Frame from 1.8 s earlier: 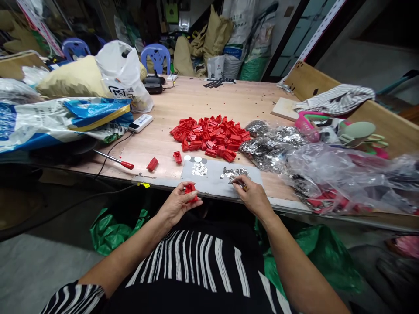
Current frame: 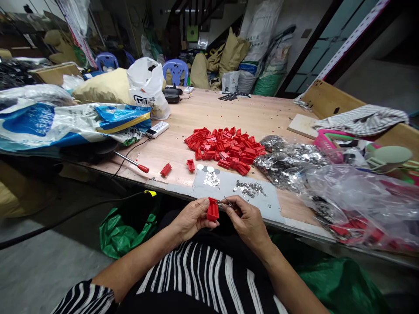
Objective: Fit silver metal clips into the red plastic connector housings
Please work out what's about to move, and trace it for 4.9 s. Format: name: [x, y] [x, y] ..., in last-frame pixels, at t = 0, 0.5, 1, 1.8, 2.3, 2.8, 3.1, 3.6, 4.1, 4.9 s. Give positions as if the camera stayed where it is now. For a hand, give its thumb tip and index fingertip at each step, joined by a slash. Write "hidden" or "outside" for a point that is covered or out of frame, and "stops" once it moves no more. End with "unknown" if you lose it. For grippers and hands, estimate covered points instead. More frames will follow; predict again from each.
red plastic connector housing: [213, 210] [214, 217] [214, 217] [210, 215] [213, 213] [215, 226] [213, 234] [202, 200] [200, 196] [200, 195]
small yellow-handled screwdriver: [230, 204] [224, 209] [234, 207] [225, 208] [228, 208] [229, 223] [229, 225] [223, 201] [227, 186] [228, 180]
left hand: [210, 200]/[216, 205] [213, 204]/[217, 215] [215, 205]/[218, 213] [211, 202]/[211, 209] [217, 219]/[220, 206] [220, 234]/[223, 222] [218, 244]/[223, 229] [206, 205]/[204, 194] [204, 200]/[202, 190] [204, 198]/[202, 189]
right hand: [224, 205]/[222, 205] [222, 211]/[216, 212] [227, 209]/[224, 210] [215, 210]/[216, 208] [220, 209]/[219, 210] [220, 224]/[219, 217] [222, 230]/[219, 222] [214, 200]/[213, 200] [225, 186]/[222, 185] [225, 182]/[223, 180]

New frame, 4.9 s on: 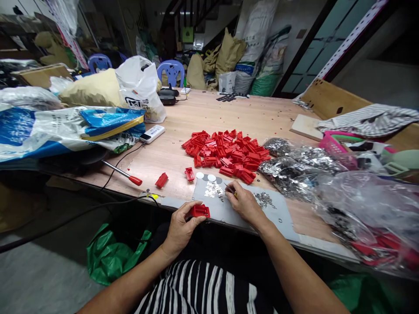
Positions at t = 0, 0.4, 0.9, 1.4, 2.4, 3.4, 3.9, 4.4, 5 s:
red plastic connector housing: [200, 211] [205, 210] [206, 210] [211, 208] [211, 206] [209, 205] [206, 206] [209, 210] [177, 188]
small yellow-handled screwdriver: [231, 191] [230, 193] [233, 196] [229, 208] [227, 210] [218, 214] [221, 212] [222, 212] [252, 204]
left hand: [205, 216]/[202, 203] [210, 214]/[207, 201] [211, 214]/[208, 200] [214, 209]/[209, 195] [216, 213]/[214, 197] [213, 212]/[217, 200] [209, 203]/[206, 200] [205, 201]/[210, 203] [180, 188]/[182, 190]
right hand: [228, 193]/[226, 191] [229, 197]/[224, 190] [231, 198]/[226, 195] [223, 209]/[219, 207] [229, 214]/[220, 206] [219, 213]/[214, 214] [223, 213]/[216, 204] [220, 216]/[210, 202] [242, 200]/[243, 201]

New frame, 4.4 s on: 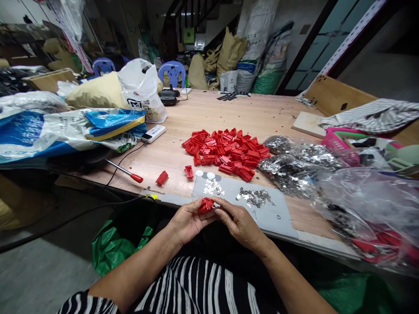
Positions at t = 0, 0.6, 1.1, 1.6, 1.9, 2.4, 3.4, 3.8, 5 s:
red plastic connector housing: [206, 206] [177, 185] [177, 181] [178, 177] stops
red plastic connector housing: [189, 172] [189, 172] [189, 172] [190, 167] [207, 186] [214, 202] [217, 210] [218, 211] [206, 205]
small yellow-handled screwdriver: [219, 208] [250, 200] [242, 196] [248, 197] [245, 198] [235, 204] [244, 208] [238, 208] [232, 192]
left hand: [203, 197]/[208, 199] [180, 186]/[182, 187] [193, 177]/[187, 164] [193, 173]/[193, 158] [209, 192]/[211, 176] [218, 206]/[219, 196] [221, 213]/[221, 206] [221, 214]/[222, 208] [210, 211]/[204, 200]
right hand: [217, 211]/[207, 198] [241, 197]/[241, 198] [239, 198]/[241, 199] [240, 194]/[239, 194] [235, 195]/[234, 196] [229, 203]/[226, 203] [234, 206]/[229, 203] [227, 207]/[230, 209] [229, 195]/[226, 194]

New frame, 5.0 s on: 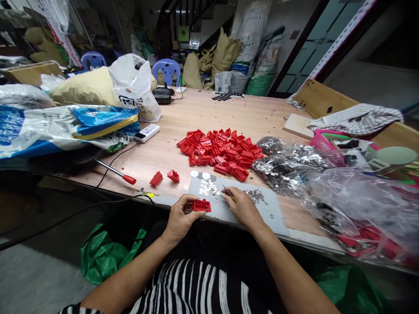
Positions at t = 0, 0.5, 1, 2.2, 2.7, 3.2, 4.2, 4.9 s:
red plastic connector housing: [202, 206] [197, 203] [203, 208] [210, 218] [209, 213] [220, 199] [209, 208] [211, 208]
small yellow-handled screwdriver: [227, 192] [221, 190] [227, 197] [227, 209] [231, 203] [229, 206] [224, 212] [221, 216]
left hand: [205, 212]/[199, 201] [202, 208]/[200, 199] [208, 214]/[206, 204] [212, 220]/[217, 212] [213, 218]/[213, 208] [219, 201]/[227, 195] [211, 214]/[217, 203] [212, 212]/[223, 202]
right hand: [224, 195]/[221, 194] [220, 194]/[220, 193] [216, 197]/[218, 200] [215, 207]/[221, 213] [223, 204]/[222, 208] unknown

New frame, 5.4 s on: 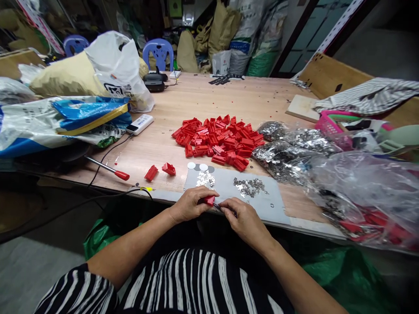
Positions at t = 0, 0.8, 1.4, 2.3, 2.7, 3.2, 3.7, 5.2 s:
red plastic connector housing: [209, 201] [203, 203] [205, 209] [207, 210] [201, 210] [200, 211] [196, 209] [159, 180]
small yellow-handled screwdriver: [220, 208] [226, 207] [219, 212] [222, 209] [219, 206] [213, 204] [209, 202] hidden
left hand: [211, 206]/[220, 196] [211, 209]/[209, 194] [202, 200]/[204, 201] [204, 203]/[202, 204] [207, 214]/[204, 198] [205, 214]/[206, 200] [201, 210]/[202, 197] [198, 190]/[194, 173]
right hand: [224, 207]/[218, 208] [225, 210]/[218, 204] [217, 214]/[208, 199] [222, 203]/[212, 200] [216, 207]/[213, 209] [208, 205]/[209, 211] [206, 205]/[207, 209] [205, 186]/[202, 188]

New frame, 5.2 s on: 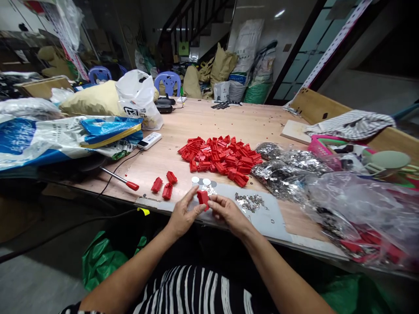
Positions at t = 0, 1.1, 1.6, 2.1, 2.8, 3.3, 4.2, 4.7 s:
red plastic connector housing: [203, 200] [201, 213] [205, 215] [203, 214] [203, 212] [206, 216] [206, 213] [204, 212]
small yellow-handled screwdriver: hidden [222, 203] [228, 199] [227, 198] [222, 209] [217, 223] [249, 207] [250, 207]
left hand: [202, 202]/[199, 186] [200, 207]/[203, 200] [204, 211]/[206, 205] [200, 207]/[206, 205] [207, 208]/[205, 197] [211, 213]/[213, 202] [210, 215]/[206, 200] [208, 215]/[203, 202]
right hand: [208, 199]/[205, 201] [220, 204]/[220, 205] [227, 202]/[227, 202] [225, 200]/[225, 201] [217, 211]/[212, 207] [215, 226]/[207, 226] [246, 206]/[244, 206] [246, 207]/[244, 207]

